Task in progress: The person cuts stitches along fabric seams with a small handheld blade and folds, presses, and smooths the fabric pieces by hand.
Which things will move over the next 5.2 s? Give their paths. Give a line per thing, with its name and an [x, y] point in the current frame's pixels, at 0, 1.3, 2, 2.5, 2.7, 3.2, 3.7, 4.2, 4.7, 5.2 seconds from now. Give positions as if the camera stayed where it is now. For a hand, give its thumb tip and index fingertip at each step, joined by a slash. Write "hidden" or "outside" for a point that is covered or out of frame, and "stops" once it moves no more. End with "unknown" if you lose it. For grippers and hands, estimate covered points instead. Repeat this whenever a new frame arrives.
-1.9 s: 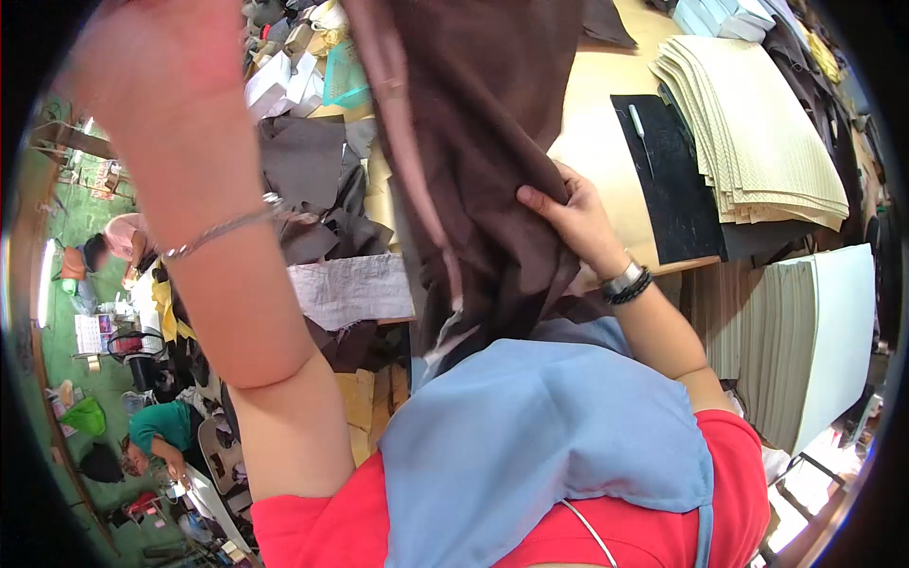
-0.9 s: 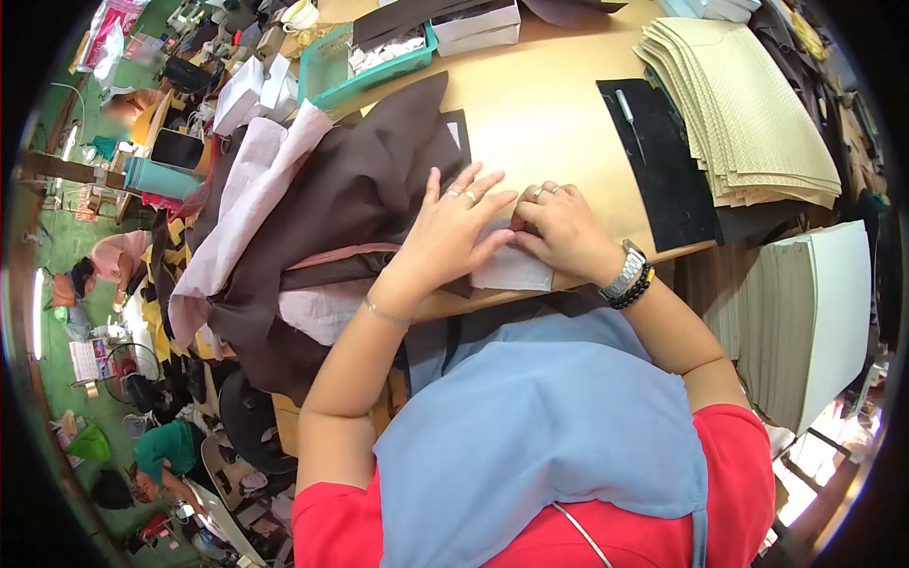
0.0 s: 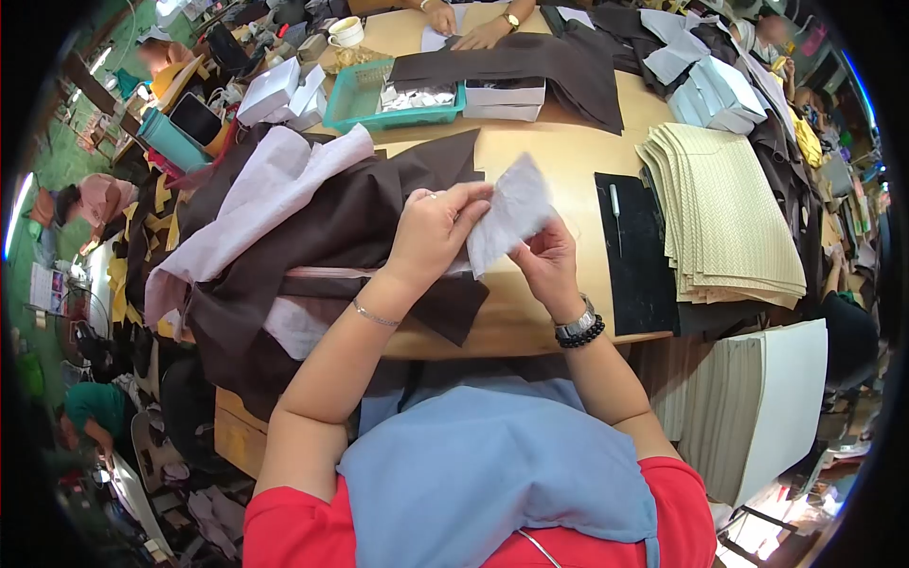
dark brown fabric piece with lilac lining: [330, 234] [321, 252] [364, 237] [277, 139] [349, 222] [423, 312] [427, 323] [410, 319] [418, 316] [428, 329]
left hand: [483, 207]/[486, 195] [453, 225]/[458, 224] [429, 165]/[441, 141] [72, 217]/[62, 208] [98, 135]/[72, 108] [512, 225]/[502, 174] [497, 284]/[488, 205] [443, 240]/[448, 234] [456, 247]/[455, 228] [484, 279]/[488, 223]
right hand: [493, 249]/[505, 209] [505, 254]/[516, 217] [478, 84]/[490, 40] [114, 272]/[84, 218] [155, 360]/[134, 336] [561, 225]/[562, 216] [521, 273]/[525, 240] [503, 287]/[504, 259] [518, 278]/[519, 271] [514, 278]/[514, 266]

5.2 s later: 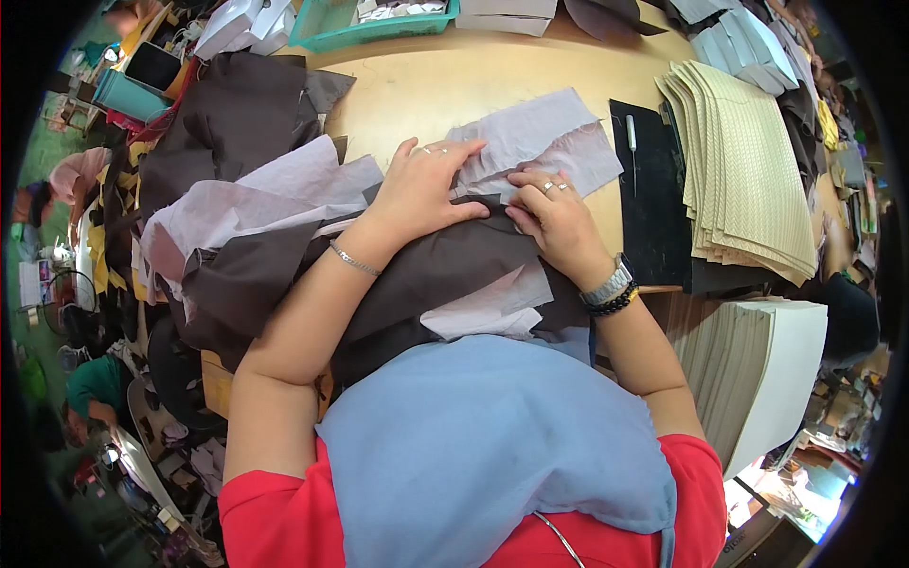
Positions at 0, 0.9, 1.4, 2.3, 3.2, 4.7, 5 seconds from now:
dark brown fabric piece with lilac lining: [412, 270] [446, 260] [477, 249] stops
small gray-handled blade: [632, 138] [648, 127] [645, 133] [627, 139] [615, 136] [612, 100] [620, 99]
left hand: [478, 212]/[484, 146] [521, 187]/[515, 145] [565, 196]/[563, 121] stops
right hand: [513, 212]/[514, 198] [641, 147]/[647, 151] [619, 129]/[625, 124] [595, 141]/[598, 136] [586, 142]/[591, 138] [595, 120]/[596, 114] [608, 120]/[609, 112]

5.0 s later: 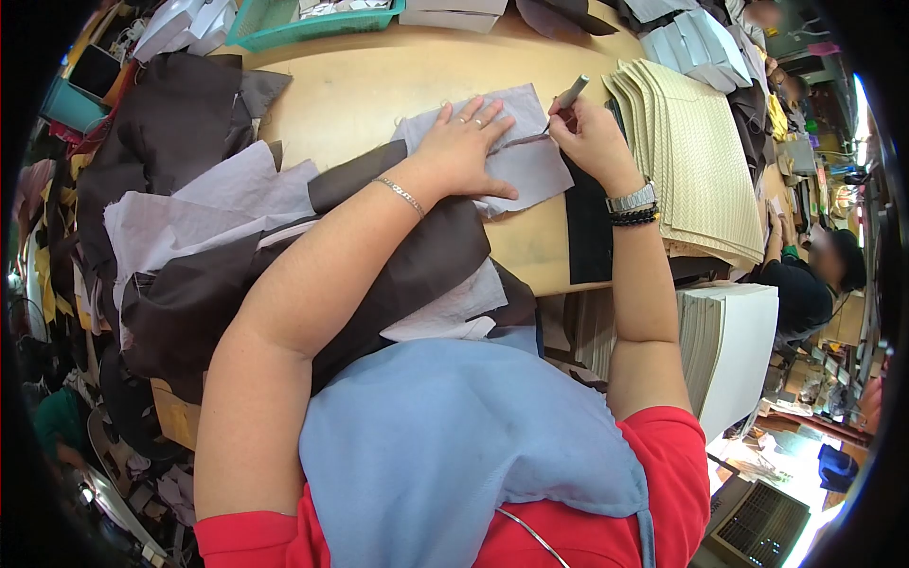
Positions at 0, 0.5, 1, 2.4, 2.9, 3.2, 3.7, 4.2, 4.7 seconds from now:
dark brown fabric piece with lilac lining: [418, 261] [417, 264] [395, 259] [385, 257] [385, 257] [385, 258] [385, 258] [383, 258] [359, 251]
small gray-handled blade: [568, 98] [597, 104] [565, 131] [556, 124] [554, 122] [557, 120] [548, 120] [552, 148] [549, 154]
right hand: [555, 119]/[556, 110] [575, 120]/[579, 115] [529, 142]/[530, 137] [523, 139]/[526, 133] [522, 138]/[524, 132] [524, 134]/[527, 128] [515, 136]/[518, 132] [513, 147]/[515, 148] [508, 154]/[512, 153]

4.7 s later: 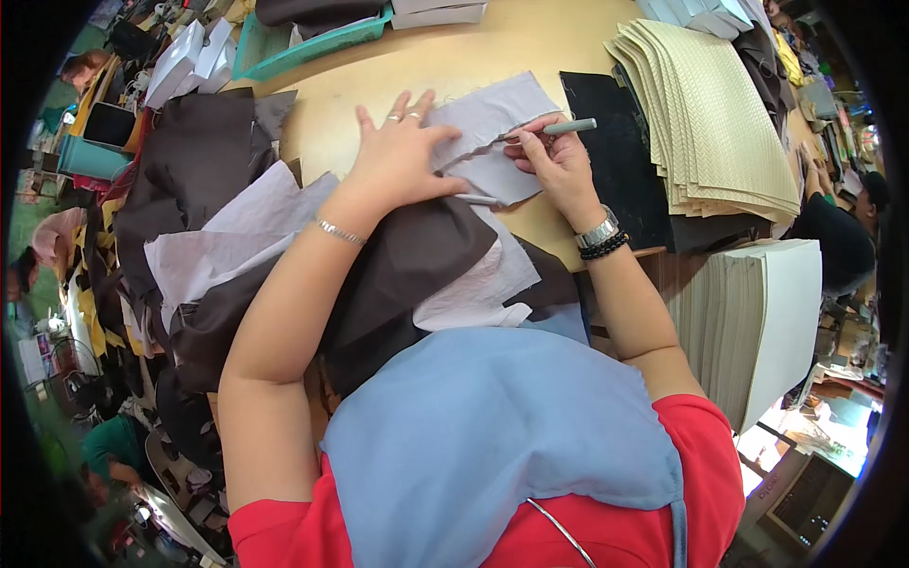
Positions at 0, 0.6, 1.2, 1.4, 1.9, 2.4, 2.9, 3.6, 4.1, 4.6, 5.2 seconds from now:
dark brown fabric piece with lilac lining: [391, 248] [387, 260] [383, 270] [384, 271] [385, 271] hidden hidden [388, 269] hidden hidden [387, 268]
small gray-handled blade: [560, 128] [490, 145] [489, 147] [490, 148] [489, 146] [486, 149] [488, 159] [510, 148] [498, 148] [489, 149] [510, 144]
right hand: [520, 135]/[523, 132] [460, 167]/[464, 157] [461, 170]/[459, 161] [459, 168]/[461, 161] [459, 168]/[461, 163] [456, 170]/[461, 163] [460, 174]/[462, 166] [474, 159]/[479, 152] [471, 163]/[477, 153] [464, 166]/[470, 155] [485, 154]/[491, 146]

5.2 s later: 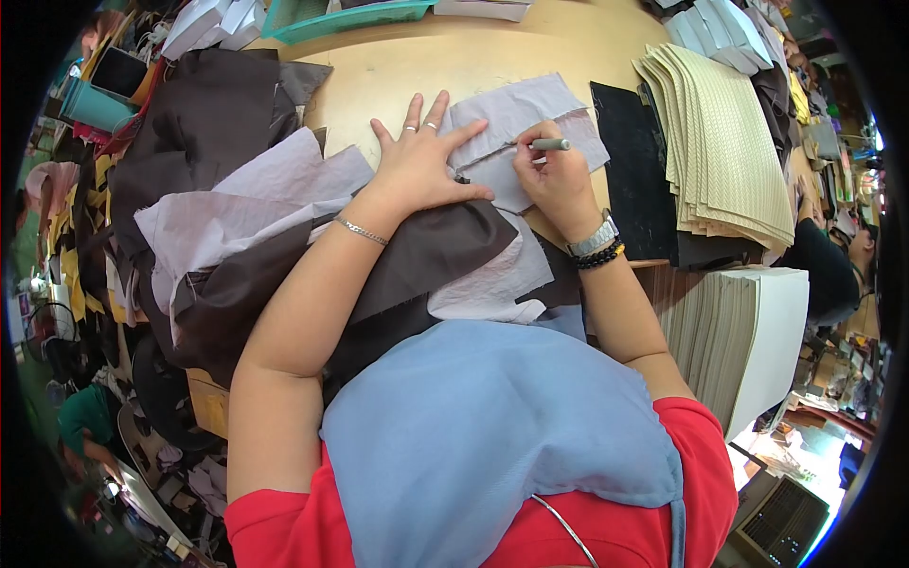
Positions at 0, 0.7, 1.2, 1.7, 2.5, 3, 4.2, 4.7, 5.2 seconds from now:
dark brown fabric piece with lilac lining: [402, 251] [405, 249] hidden hidden [423, 229] [429, 219] [447, 237] [455, 237] [459, 238]
small gray-handled blade: [545, 143] [572, 124] [613, 120] [567, 108] [642, 128] stops
right hand: [518, 149]/[526, 142] [548, 130]/[556, 127] [579, 120]/[587, 118] [553, 122]/[559, 118] [603, 136]/[604, 120] [556, 149]/[547, 133] [577, 135]/[575, 128] [588, 129]/[586, 122] [590, 128]/[588, 114]

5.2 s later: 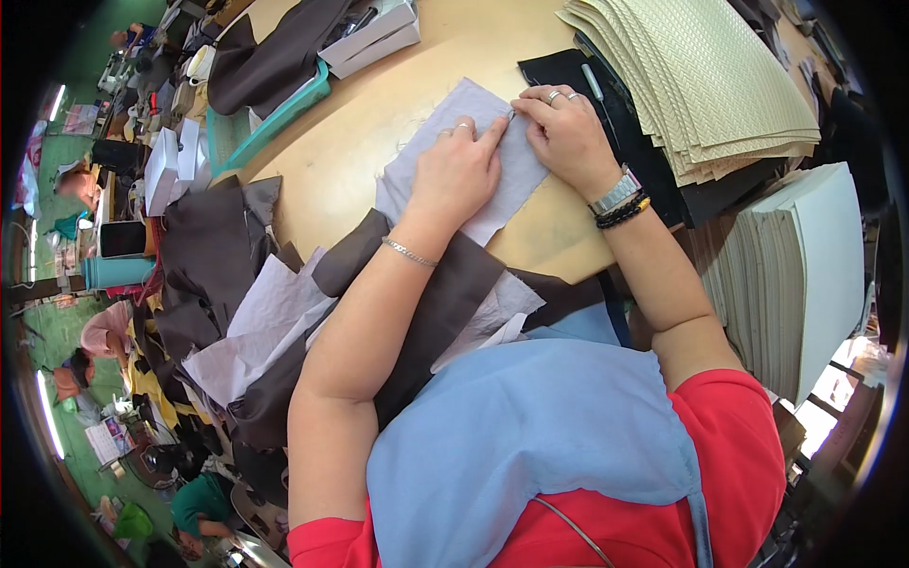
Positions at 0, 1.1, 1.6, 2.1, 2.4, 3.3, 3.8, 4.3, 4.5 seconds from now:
dark brown fabric piece with lilac lining: [438, 293] [425, 307] [423, 312] [420, 313] [421, 316] [406, 336] [409, 334] [410, 330] [407, 343]
left hand: [492, 151]/[504, 120] [460, 189]/[457, 179] [451, 201]/[449, 190] [445, 206]/[441, 199] [443, 210]/[437, 204] [422, 247]/[411, 241] [419, 253]/[410, 239] stops
right hand: [529, 120]/[518, 107] [519, 154]/[492, 138] [505, 171]/[477, 156] [496, 176]/[465, 167] [490, 190]/[459, 178] [472, 230]/[436, 212] [490, 203]/[458, 181] [531, 133]/[504, 117] [456, 230]/[430, 221]

